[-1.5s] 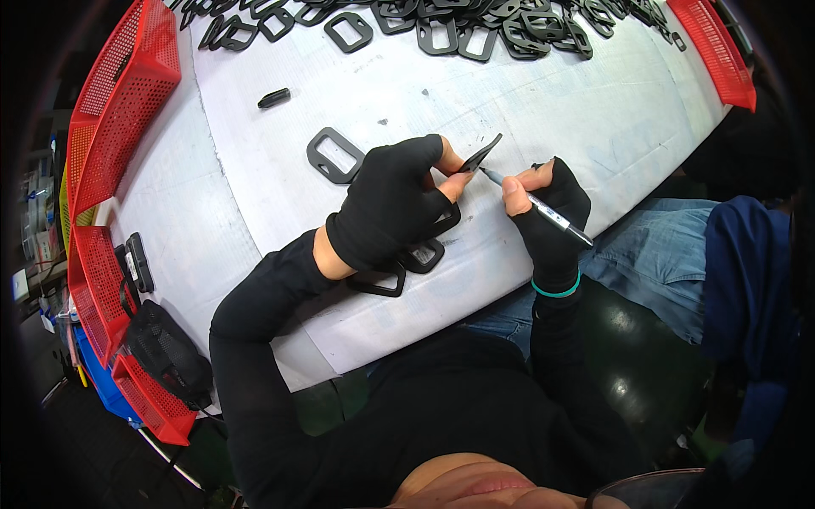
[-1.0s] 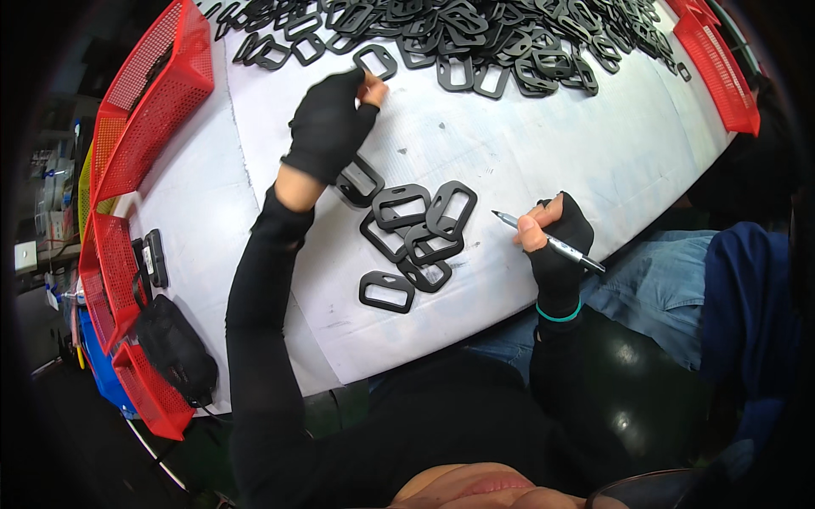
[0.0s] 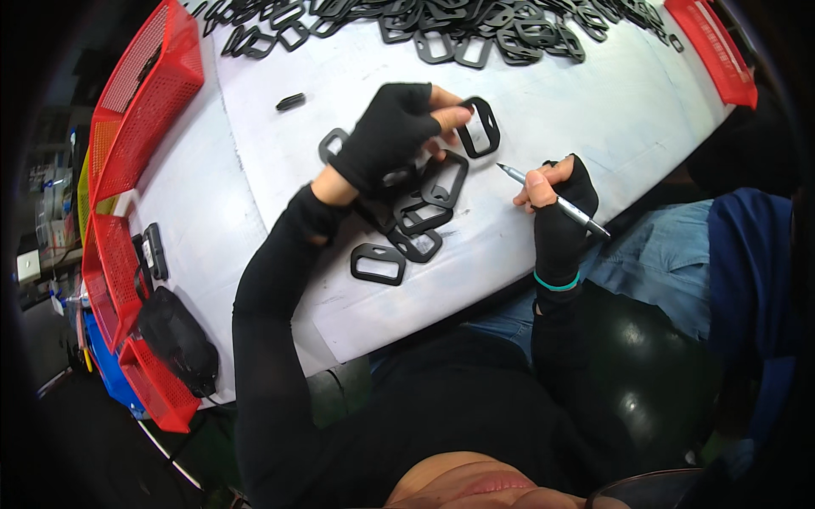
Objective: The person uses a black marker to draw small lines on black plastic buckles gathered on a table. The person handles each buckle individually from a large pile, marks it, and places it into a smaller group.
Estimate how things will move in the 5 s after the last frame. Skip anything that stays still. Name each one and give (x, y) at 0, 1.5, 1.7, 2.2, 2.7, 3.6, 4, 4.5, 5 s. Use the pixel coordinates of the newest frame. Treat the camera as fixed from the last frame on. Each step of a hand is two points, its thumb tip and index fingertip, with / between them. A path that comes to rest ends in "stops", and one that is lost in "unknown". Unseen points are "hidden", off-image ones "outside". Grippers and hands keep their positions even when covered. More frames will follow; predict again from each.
silver and black marker pen: (554, 200) (554, 210) (554, 218) (552, 221) (552, 223) (568, 207) (566, 204) (552, 213) (543, 221)
black plastic buckle: (478, 127) (501, 150) (506, 160) (507, 162) (512, 175) (473, 130) (479, 130) (492, 153) (489, 161)
left hand: (468, 113)/(463, 116) (494, 173)/(487, 155) (492, 188)/(493, 169) (483, 192)/(485, 176) (475, 204)/(491, 180) (457, 115)/(447, 106) (469, 132)/(479, 114) (484, 165)/(466, 160) (484, 185)/(462, 179)
right hand: (527, 174)/(540, 184) (526, 180)/(538, 192) (524, 186)/(538, 197) (522, 189)/(538, 197) (521, 193)/(536, 197) (546, 180)/(560, 191) (542, 175)/(556, 186) (523, 185)/(536, 193) (514, 195)/(526, 203)

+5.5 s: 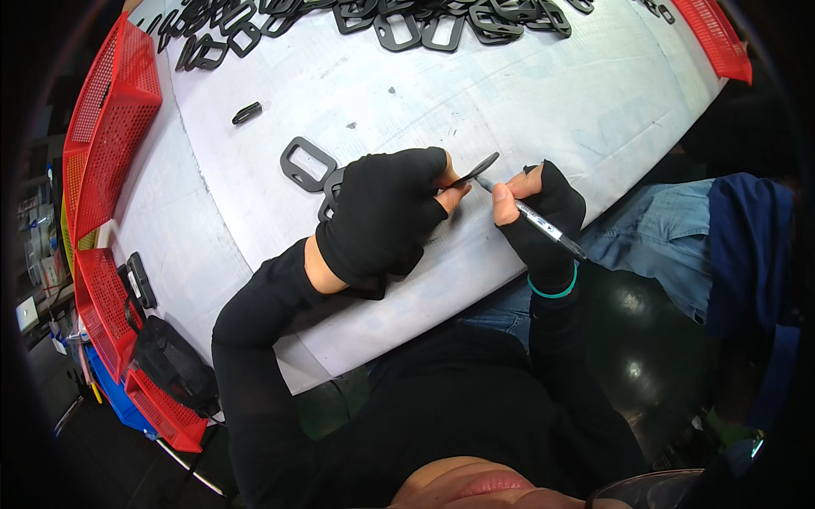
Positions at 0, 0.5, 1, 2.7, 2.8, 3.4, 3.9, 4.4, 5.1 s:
silver and black marker pen: (531, 216) (531, 220) (564, 202) (554, 186) (554, 189) (539, 200) (543, 205) (542, 219) (541, 219)
black plastic buckle: (475, 171) (477, 179) (393, 179) hidden hidden hidden (355, 181) stops
black plastic buckle: hidden hidden hidden (447, 131) (452, 136) (467, 153) (475, 158) (490, 176) (490, 183)
left hand: (465, 193)/(444, 188) (461, 200)/(448, 190) (378, 194)/(358, 186) (441, 123)/(442, 125) (444, 130)/(443, 130) (464, 167)/(451, 160) (472, 178)/(461, 169) (463, 210)/(476, 184) (459, 214)/(475, 184)
right hand: (494, 190)/(512, 197) (494, 192)/(513, 201) (543, 184)/(553, 192) (532, 169)/(539, 175) (529, 168)/(538, 173) (505, 171)/(521, 184) (507, 176)/(522, 188) (502, 183)/(517, 192) (503, 187)/(519, 195)

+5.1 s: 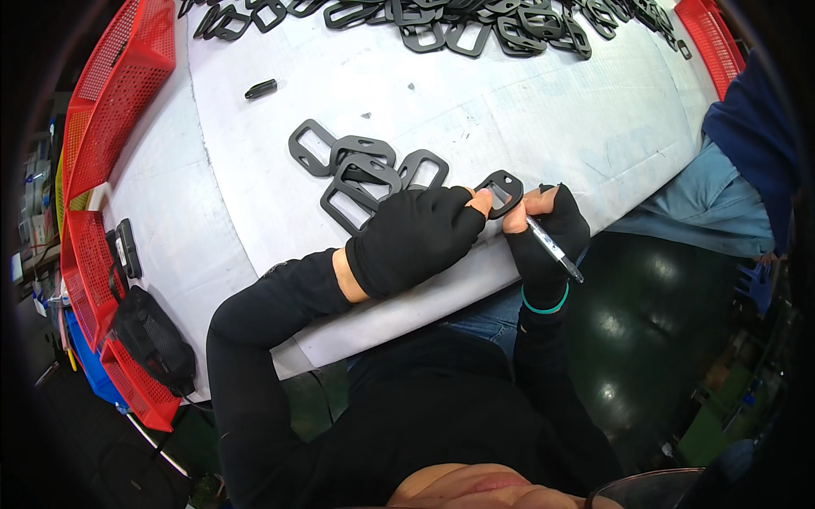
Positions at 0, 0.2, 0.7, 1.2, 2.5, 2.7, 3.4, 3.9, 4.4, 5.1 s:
silver and black marker pen: (542, 237) (552, 230) (565, 225) (562, 218) (547, 225) (548, 233) (545, 229) (563, 223) (565, 220) (557, 216)
black plastic buckle: (498, 195) (494, 179) (468, 161) (497, 144) (502, 169) (509, 182) (507, 183) (491, 149) (304, 212) (304, 212)
left hand: (463, 221)/(484, 195) (465, 207)/(478, 180) (458, 146)/(482, 130) (476, 154)/(473, 146) (480, 191)/(474, 179) (473, 206)/(475, 192) (468, 209)/(471, 194) (468, 176)/(461, 161) (301, 119)/(309, 99) (389, 100)/(377, 89)
right hand: (510, 201)/(525, 210) (521, 200)/(537, 211) (544, 193)/(556, 208) (536, 185)/(549, 200) (521, 189)/(532, 203) (516, 194)/(529, 206) (512, 192)/(524, 200) (538, 191)/(551, 203) (546, 185)/(558, 202) (533, 187)/(547, 198)

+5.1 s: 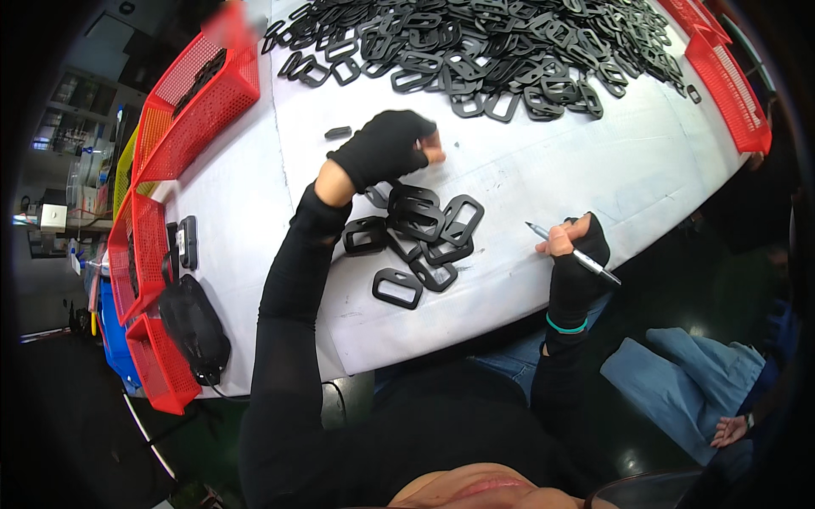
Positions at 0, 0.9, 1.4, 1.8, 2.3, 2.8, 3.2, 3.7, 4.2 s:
silver and black marker pen: (573, 253) (567, 247) (562, 246) (561, 248) (561, 247) (560, 266) (554, 272) (557, 272) (580, 256)
black plastic buckle: hidden (502, 183) (508, 195) (513, 198) (513, 199) (524, 218) (522, 230) (526, 231) (507, 190)
left hand: (441, 154)/(433, 145) (501, 168)/(492, 179) (504, 197)/(494, 194) (511, 204)/(499, 198) (510, 206)/(501, 198) (501, 236)/(509, 220) (486, 253)/(513, 231) (488, 256)/(515, 232) (490, 202)/(483, 185)
right hand: (553, 229)/(565, 239) (549, 220)/(557, 232) (540, 221)/(551, 233) (537, 222)/(548, 234) (537, 222)/(549, 235) (532, 233)/(545, 245) (531, 240)/(544, 247) (531, 242)/(545, 247) (562, 230)/(571, 241)

